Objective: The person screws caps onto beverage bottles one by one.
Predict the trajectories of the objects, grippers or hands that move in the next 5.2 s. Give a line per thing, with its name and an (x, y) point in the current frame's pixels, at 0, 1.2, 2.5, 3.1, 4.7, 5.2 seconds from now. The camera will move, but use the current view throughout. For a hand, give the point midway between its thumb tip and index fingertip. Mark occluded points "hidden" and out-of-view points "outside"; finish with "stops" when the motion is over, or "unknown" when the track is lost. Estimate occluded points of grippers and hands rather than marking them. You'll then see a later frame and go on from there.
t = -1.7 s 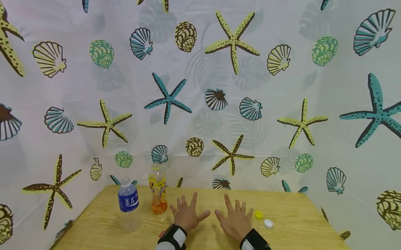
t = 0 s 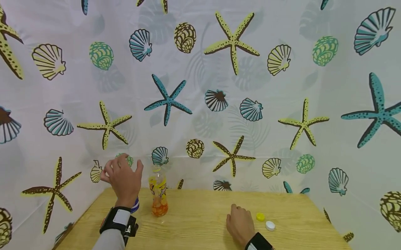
clear bottle with blue label: (133, 206) (129, 202) (132, 193) (163, 189) (193, 206) (194, 209)
left hand: (139, 157) (135, 185) (141, 176) (174, 172) (202, 194) (204, 197)
right hand: (230, 209) (232, 211) (230, 211) (232, 211) (262, 218) unknown

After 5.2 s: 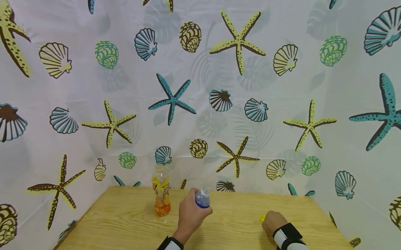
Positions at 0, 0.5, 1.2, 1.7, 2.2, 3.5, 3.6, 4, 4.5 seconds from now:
white and blue bottle cap: hidden hidden hidden (228, 186) (219, 189) (216, 192) stops
left hand: (207, 197) (209, 197) (211, 199) (212, 200) (213, 201) stops

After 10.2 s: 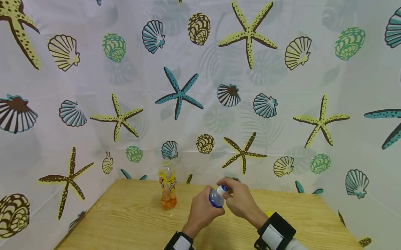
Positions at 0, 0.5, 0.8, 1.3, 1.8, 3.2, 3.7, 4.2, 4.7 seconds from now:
clear bottle with blue label: (209, 208) (210, 209) (210, 209) (209, 209) (208, 205) (131, 186) (132, 192) stops
white and blue bottle cap: (222, 190) (223, 190) (224, 190) (224, 190) (218, 184) (128, 164) (129, 171) stops
left hand: (220, 198) (221, 198) (221, 199) (221, 199) (217, 191) (138, 169) (138, 177) (139, 176) (140, 162)
right hand: (221, 188) (223, 189) (223, 189) (222, 188) (225, 177) (243, 196) (239, 197) stops

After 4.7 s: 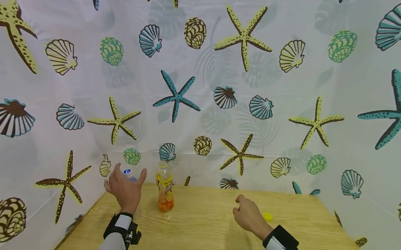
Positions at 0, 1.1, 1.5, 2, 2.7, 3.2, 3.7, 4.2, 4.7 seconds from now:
bottle with yellow-orange label: (165, 187) (166, 189) (173, 191) (195, 199) (197, 206) stops
left hand: (138, 164) (171, 170) (182, 171) (206, 179) (208, 186) (209, 187) (209, 187) stops
right hand: (235, 201) (236, 207) (237, 208) (238, 208) (242, 207) (262, 203) (266, 211) (266, 215) (263, 212)

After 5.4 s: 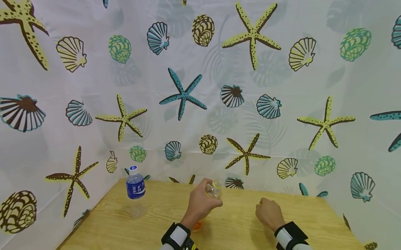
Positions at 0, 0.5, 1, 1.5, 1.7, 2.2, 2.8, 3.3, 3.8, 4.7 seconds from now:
yellow bottle cap: (256, 204) (245, 195) (235, 188) (223, 180) (221, 183) stops
right hand: (257, 202) (242, 192) (237, 182) (222, 179) (221, 182) (222, 183) (219, 181) (218, 181) (222, 180) (222, 185)

